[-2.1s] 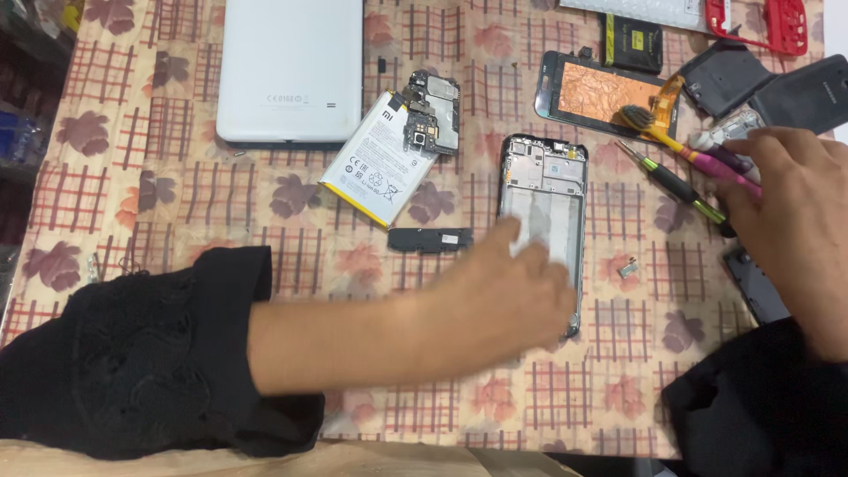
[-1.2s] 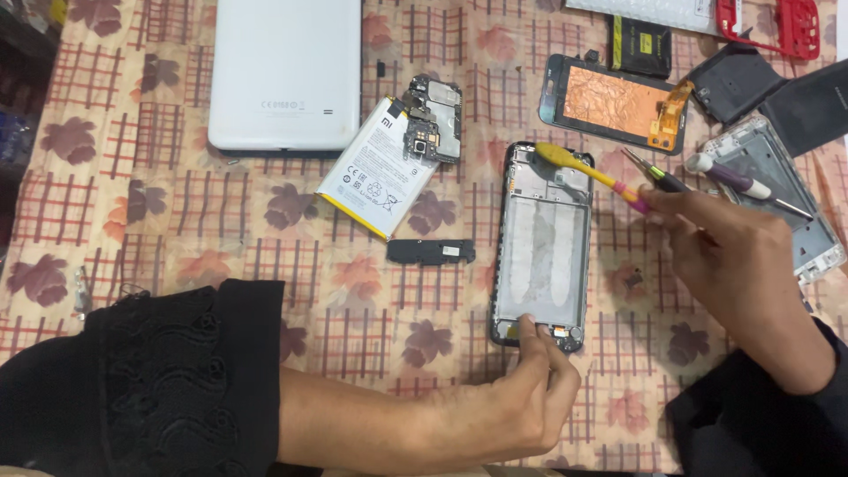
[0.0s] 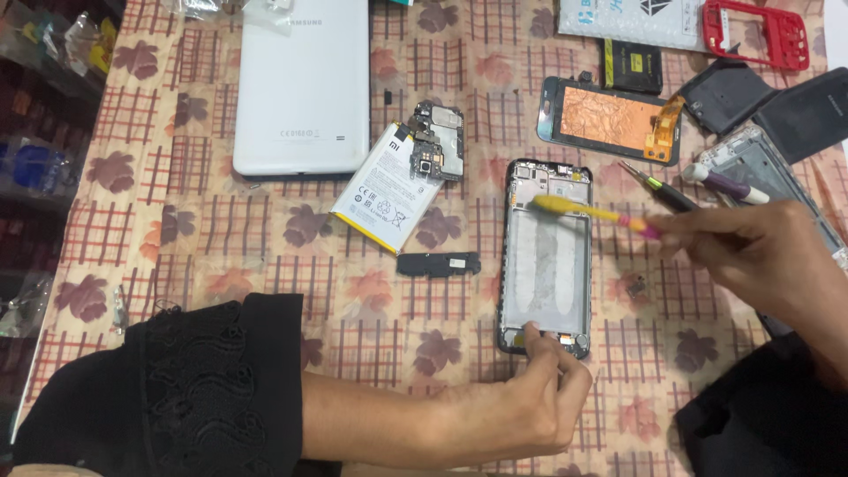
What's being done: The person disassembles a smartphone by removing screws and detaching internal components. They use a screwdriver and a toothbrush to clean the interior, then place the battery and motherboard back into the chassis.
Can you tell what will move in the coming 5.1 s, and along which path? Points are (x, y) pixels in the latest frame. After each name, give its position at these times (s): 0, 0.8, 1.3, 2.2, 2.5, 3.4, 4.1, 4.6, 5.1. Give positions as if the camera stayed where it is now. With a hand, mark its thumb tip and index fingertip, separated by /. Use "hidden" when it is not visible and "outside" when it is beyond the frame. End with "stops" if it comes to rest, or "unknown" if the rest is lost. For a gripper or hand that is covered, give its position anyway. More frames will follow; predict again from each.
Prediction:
yellow and pink toothbrush: (652, 231) (695, 217) (686, 299) (696, 246) (673, 231) (648, 246) (670, 235) (673, 234) (715, 309)
left hand: (536, 382)/(542, 339) (535, 390)/(538, 344) (543, 396)/(544, 353) (539, 394)/(538, 357) (539, 394)/(536, 357) (543, 392)/(536, 359) (527, 370)/(525, 335) (516, 354)/(518, 342) (496, 339)/(492, 326)
right hand: (682, 235)/(660, 235) (728, 226)/(708, 215) (713, 295)/(681, 305) (742, 249)/(709, 234) (723, 246)/(698, 248) (695, 260)/(671, 243) (691, 247)/(672, 225) (697, 243)/(678, 222) (735, 301)/(710, 303)

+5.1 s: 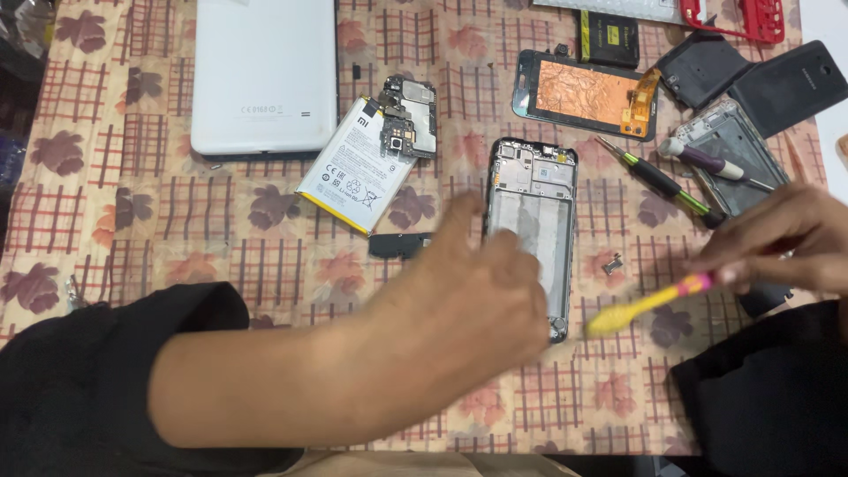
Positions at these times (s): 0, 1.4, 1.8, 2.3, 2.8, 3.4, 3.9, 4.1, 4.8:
yellow and pink toothbrush: (697, 284) (638, 311) (712, 170) (712, 147) (728, 133) (756, 133) stops
green and black screwdriver: (664, 184) (664, 184) (664, 184) (664, 184) (664, 184) (663, 172) (680, 173) (650, 220) (587, 315)
black phone speaker module: (400, 245) (400, 245) (400, 245) (400, 245) (422, 242) (445, 238) (418, 235) stops
left hand: (478, 321)/(474, 308) (468, 306)/(473, 294) (473, 312)/(477, 307) (379, 262)/(381, 236) (394, 267)/(410, 245) (375, 281)/(380, 255) (437, 333)/(437, 331) (498, 339)/(520, 319) (489, 373)/(476, 364)
right hand: (716, 275)/(692, 277) (688, 291)/(675, 311) (726, 185)/(722, 170) (724, 167)/(745, 160) (677, 207)/(690, 171) (683, 196)/(692, 167) (695, 192)/(693, 174) (658, 233)/(645, 218) (571, 335)/(567, 305)

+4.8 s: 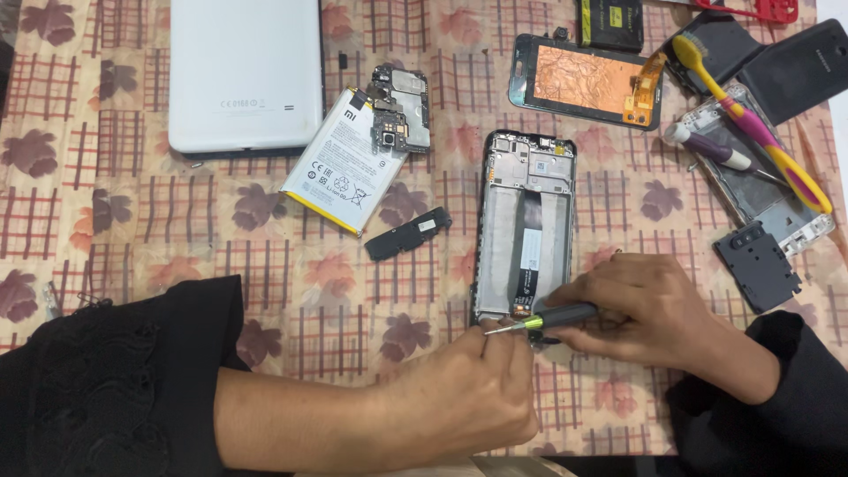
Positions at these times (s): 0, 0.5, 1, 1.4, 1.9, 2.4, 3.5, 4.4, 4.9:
green and black screwdriver: (576, 313) (577, 310) (577, 304) (576, 299) (576, 294) (577, 300) (590, 307) (602, 320) (600, 320)
left hand: (481, 372)/(467, 363) (493, 369)/(490, 356) (499, 350)/(486, 347) (490, 341)/(486, 329) (494, 343)/(495, 331) (493, 342)/(489, 333) (542, 370)/(525, 345) (500, 362)/(497, 346) (493, 349)/(490, 351)
right hand: (565, 331)/(560, 302) (572, 324)/(561, 302) (565, 321)/(566, 300) (562, 320)/(563, 293) (564, 315)/(571, 295) (563, 319)/(570, 296) (577, 325)/(569, 298) (591, 339)/(580, 308) (594, 340)/(583, 305)

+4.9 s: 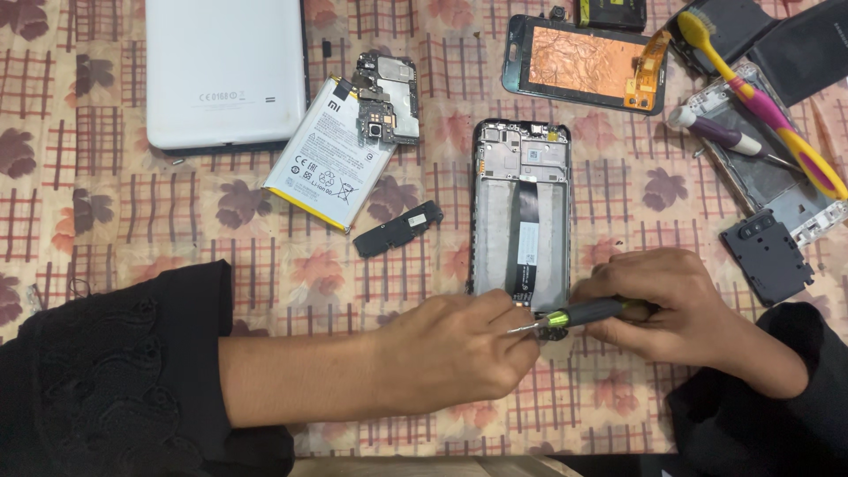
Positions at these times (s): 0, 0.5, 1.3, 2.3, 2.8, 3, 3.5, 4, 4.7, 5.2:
green and black screwdriver: (599, 310) (585, 314) (579, 324) (581, 342) (589, 360) (588, 360) (597, 347) (631, 325) (637, 350) (633, 359)
left hand: (491, 340)/(488, 342) (488, 356)/(478, 354) (505, 365)/(485, 355) (494, 388)/(474, 364) (490, 390)/(502, 341) (485, 398)/(500, 344) (511, 338)/(509, 327) (501, 331)/(510, 320) (508, 334)/(513, 323) (511, 349)/(492, 336)
right hand: (592, 329)/(581, 295) (582, 328)/(567, 303) (573, 334)/(560, 313) (585, 348)/(558, 320) (592, 370)/(567, 325) (598, 376)/(567, 323) (596, 335)/(567, 317) (614, 313)/(590, 293) (616, 339)/(591, 311) (616, 345)/(588, 317)

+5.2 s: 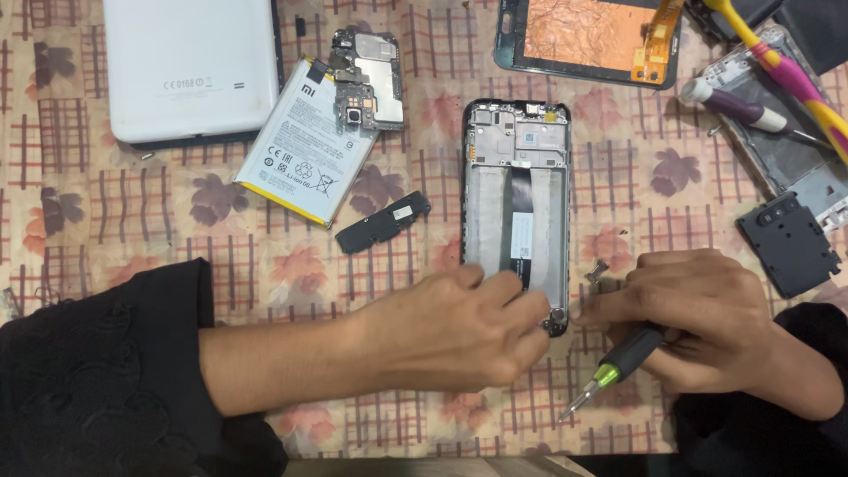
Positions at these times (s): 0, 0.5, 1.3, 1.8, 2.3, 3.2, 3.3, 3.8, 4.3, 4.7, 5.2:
green and black screwdriver: (636, 350) (640, 308) (640, 241) (637, 192) (631, 234) (648, 273) (645, 276) (651, 277) (650, 280) (671, 296) (680, 309)
black phone speaker module: (383, 223) (383, 223) (383, 223) (388, 210) (429, 223) (519, 324) (520, 318) (518, 310) (526, 313) (523, 314) (535, 315)
small charging port circuit board: (555, 321) (538, 324) (525, 315) (525, 315) (525, 315) hidden hidden hidden hidden hidden hidden
left hand: (510, 341)/(491, 327) (493, 321)/(525, 302) (494, 296)/(526, 271) (332, 223)/(339, 187) (387, 239)/(382, 209) (435, 346)/(445, 320) (441, 342)/(451, 308) (431, 327)/(461, 290) (453, 331)/(480, 289) (458, 326)/(473, 298) (458, 327)/(499, 295)
right hand: (618, 336)/(590, 307) (628, 305)/(596, 281) (646, 265)/(645, 197) (659, 250)/(645, 221) (634, 254)/(620, 237) (623, 278)/(633, 261) (621, 283)/(630, 264) (626, 290)/(631, 264) (629, 296)/(637, 266) (695, 315)/(673, 284) (682, 292)/(677, 283)

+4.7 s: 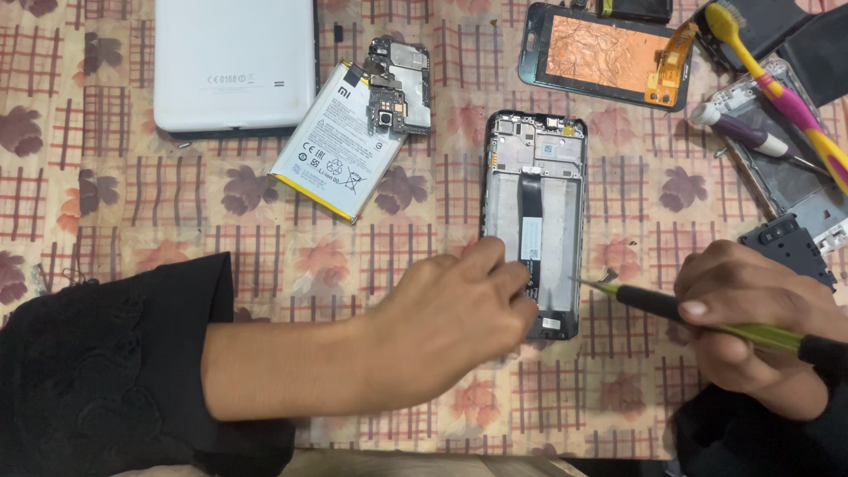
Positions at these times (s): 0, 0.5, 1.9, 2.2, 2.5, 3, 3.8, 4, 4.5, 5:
green and black screwdriver: (696, 313) (703, 326) (675, 360) (671, 364) (670, 381) (634, 412) (655, 390) (660, 357) (685, 377) (656, 382)
left hand: (476, 333)/(492, 306) (476, 334)/(518, 304) (498, 318)/(571, 315) (500, 335)/(546, 317) (505, 323)/(566, 319) (516, 345)/(537, 308) (520, 344)/(540, 316) (524, 350)/(547, 322) (510, 347)/(541, 287) (480, 384)/(499, 339)
right hand: (720, 332)/(697, 300) (705, 309)/(701, 299) (673, 371)/(676, 343) (686, 384)/(676, 351) (727, 400)/(671, 370) (636, 420)/(653, 405) (638, 399)/(632, 361) (639, 383)/(619, 348) (668, 394)/(646, 353) (636, 387)/(620, 352)

